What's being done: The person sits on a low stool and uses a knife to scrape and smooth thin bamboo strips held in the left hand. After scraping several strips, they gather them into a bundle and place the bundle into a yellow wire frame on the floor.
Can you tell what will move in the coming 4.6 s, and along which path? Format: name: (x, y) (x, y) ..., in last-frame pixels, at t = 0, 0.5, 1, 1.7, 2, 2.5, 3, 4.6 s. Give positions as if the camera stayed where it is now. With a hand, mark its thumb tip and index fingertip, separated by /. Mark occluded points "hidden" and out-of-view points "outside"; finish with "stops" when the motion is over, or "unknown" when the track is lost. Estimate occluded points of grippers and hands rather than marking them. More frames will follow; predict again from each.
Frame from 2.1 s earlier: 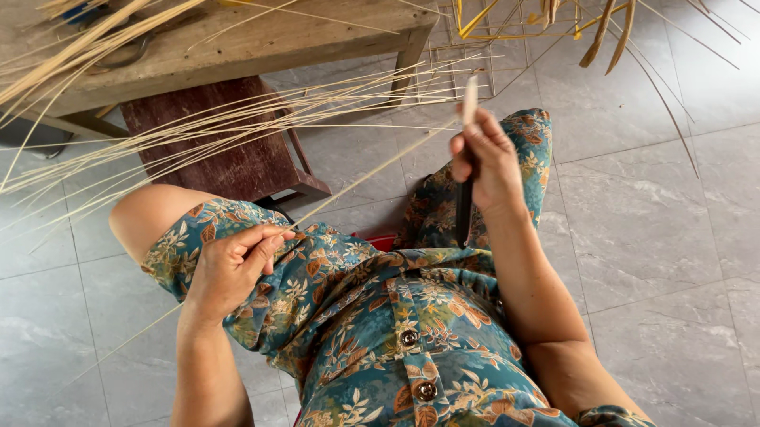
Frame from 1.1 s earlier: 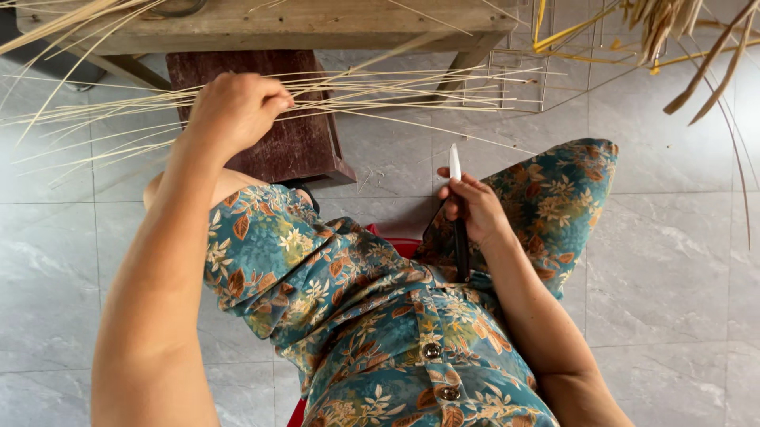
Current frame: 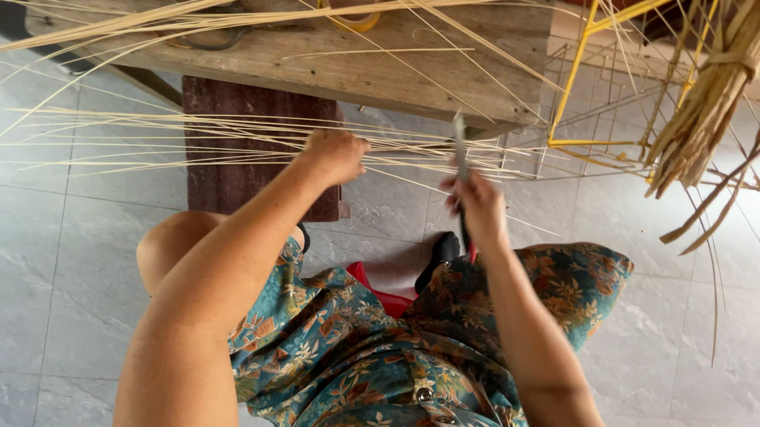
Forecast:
knife with black and red handle: (464, 184) (456, 46) (467, 56) stops
bundle of thin bamboo strips: (279, 140) (268, 138) (267, 137) (292, 140) (290, 132) (303, 136) (308, 174) (248, 113)
left hand: (364, 172)/(361, 154) (361, 193)/(360, 184) (355, 188)/(354, 174) (354, 205)/(354, 188) (374, 179)/(357, 190) (309, 109)/(332, 124) (222, 110)/(254, 119) outside/(29, 31)
right hand: (456, 181)/(450, 161) (451, 46)/outside (350, 142)/(360, 98) (357, 162)/(368, 131) (347, 151)/(364, 153) (347, 159)/(358, 148) (339, 201)/(340, 173) unknown

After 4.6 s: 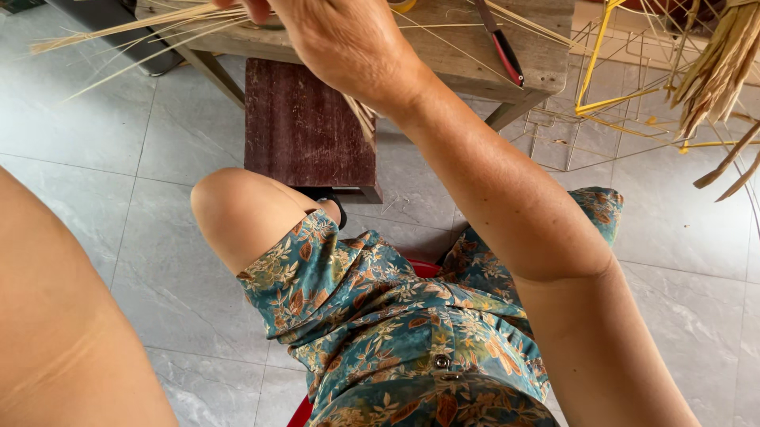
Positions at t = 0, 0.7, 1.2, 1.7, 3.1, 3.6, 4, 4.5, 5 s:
bundle of thin bamboo strips: (315, 53) (293, 51) (296, 36) (225, 36) (364, 185) (356, 177) (342, 155) (364, 186) (393, 173)

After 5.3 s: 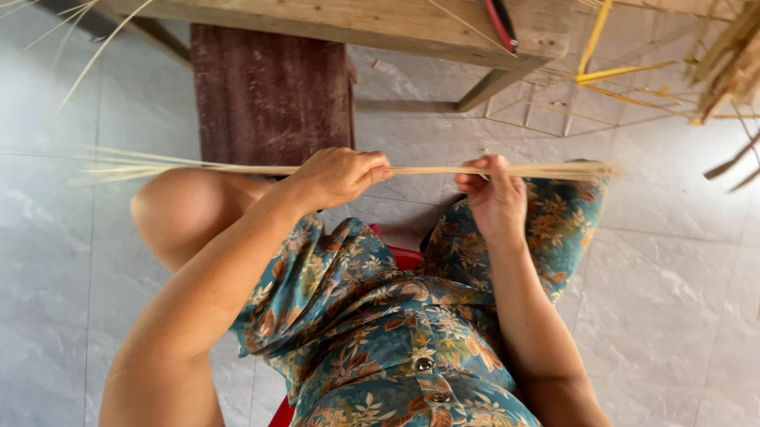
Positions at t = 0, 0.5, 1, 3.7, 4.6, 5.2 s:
bundle of thin bamboo strips: (350, 170) (363, 176) (349, 176) outside outside outside
tied bundle of dried fibre: (730, 65) (730, 65) (730, 65) (730, 65) (730, 65) outside
left hand: (390, 175)/(382, 175) (381, 177)/(376, 185) (378, 180)/(377, 188) outside (370, 124)/(376, 98) (377, 120)/(381, 96)
right hand: (500, 159)/(482, 166) (494, 150)/(475, 153) (628, 160)/(642, 121) (488, 3)/(477, 10) outside (711, 9)/outside

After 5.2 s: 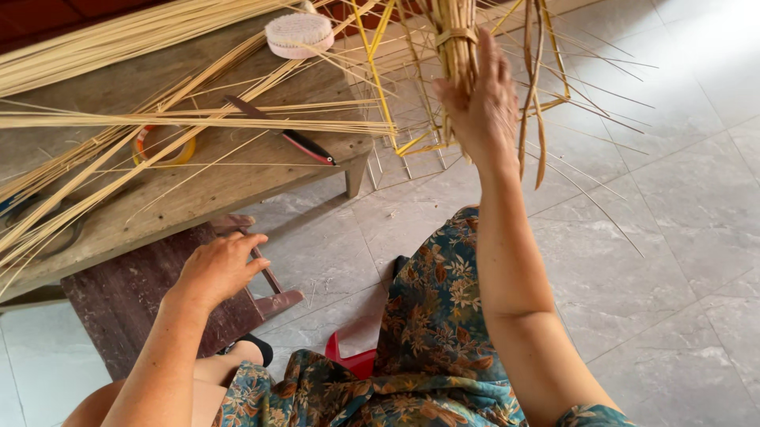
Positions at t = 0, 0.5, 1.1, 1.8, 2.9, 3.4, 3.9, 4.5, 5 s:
tied bundle of dried fibre: (456, 36) (483, 30) (524, 54) (158, 166) (142, 128) (182, 135) stops
brown dried fibre strand: hidden hidden hidden hidden (360, 123) (306, 137) (289, 146) (313, 191) (324, 148)
left hand: (267, 263)/(263, 241) (269, 263)/(265, 241) (272, 266)/(269, 243) (275, 220)/(282, 187) (195, 153)/(183, 166) (254, 165)/(250, 157) (304, 198)/(297, 194) (313, 209)/(308, 208) (310, 197)/(303, 196)
right hand: (439, 82)/(487, 33) (461, 84)/(517, 25) (514, 110)/(546, 78) (307, 228)/(301, 181) (364, 128)/(357, 130) (318, 167)/(314, 172) (311, 185)/(309, 183) (307, 184)/(306, 180) (315, 170)/(311, 165)

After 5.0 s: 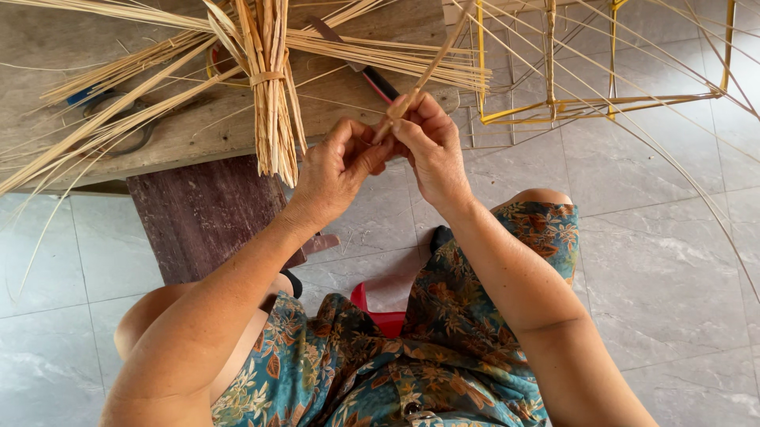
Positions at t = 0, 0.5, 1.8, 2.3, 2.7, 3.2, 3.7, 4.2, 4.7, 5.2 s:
tied bundle of dried fibre: (266, 62) (266, 62) (266, 62) (269, 19) (279, 67) stops
brown dried fibre strand: (412, 97) (435, 94) (587, 70) (579, 107) (559, 81) (654, 100) (584, 288) (475, 330) (501, 301) (509, 278)
pale dried fibre strand: hidden hidden (149, 39) outside outside outside outside hidden hidden hidden
yellow wire frame with bamboo spokes: (600, 47) (600, 47) (600, 47) (600, 47) (622, 34) (651, 38) (574, 106) (395, 189) (394, 201) (392, 195)
left hand: (384, 149)/(375, 147) (398, 168)/(391, 177) (162, 40)/(191, 45) (282, 70)/(261, 35) (319, 108)/(320, 88) (291, 117)/(293, 100) (123, 96)/(126, 71) (169, 144)/(194, 148) (177, 145)/(197, 152) (186, 155)/(202, 158)
right hand: (396, 120)/(393, 114) (439, 93)/(429, 88) (609, 60)/(575, 72) (570, 118)/(554, 121) (545, 81)/(523, 84) (629, 93)/(609, 96) (547, 279)/(534, 277) (456, 328)/(447, 327) (475, 304)/(472, 271) (485, 282)/(478, 270)

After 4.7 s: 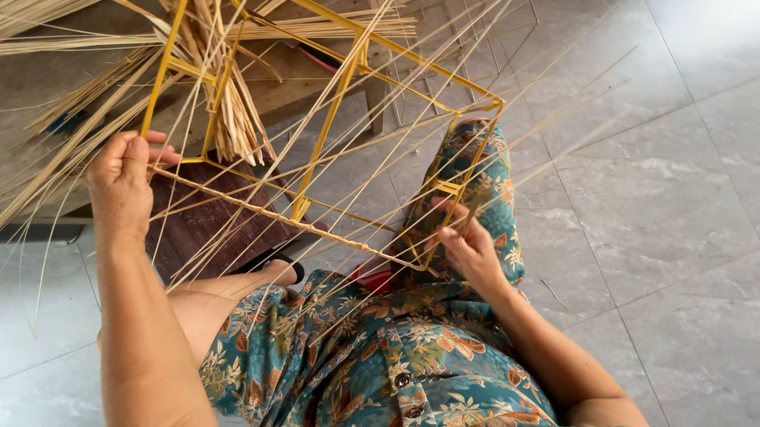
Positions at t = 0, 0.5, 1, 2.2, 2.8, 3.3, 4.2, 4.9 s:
brown dried fibre strand: (465, 223) (474, 206) (529, 122) (432, 107) (385, 67) (394, 63) (404, 74) (383, 111)
left hand: (140, 134)/(160, 141) (148, 141)/(165, 144) (157, 150)/(172, 148) (204, 141)/(171, 112) (363, 126)/(328, 91) (361, 113)/(349, 82) (373, 101)/(374, 101) (389, 97)/(376, 111)
right hand: (441, 230)/(435, 204) (452, 214)/(446, 207) (494, 124)/(493, 120) (402, 118)/(392, 119) (377, 85)/(378, 111) (381, 85)/(378, 109) (438, 127)/(437, 97) (385, 119)/(378, 121)

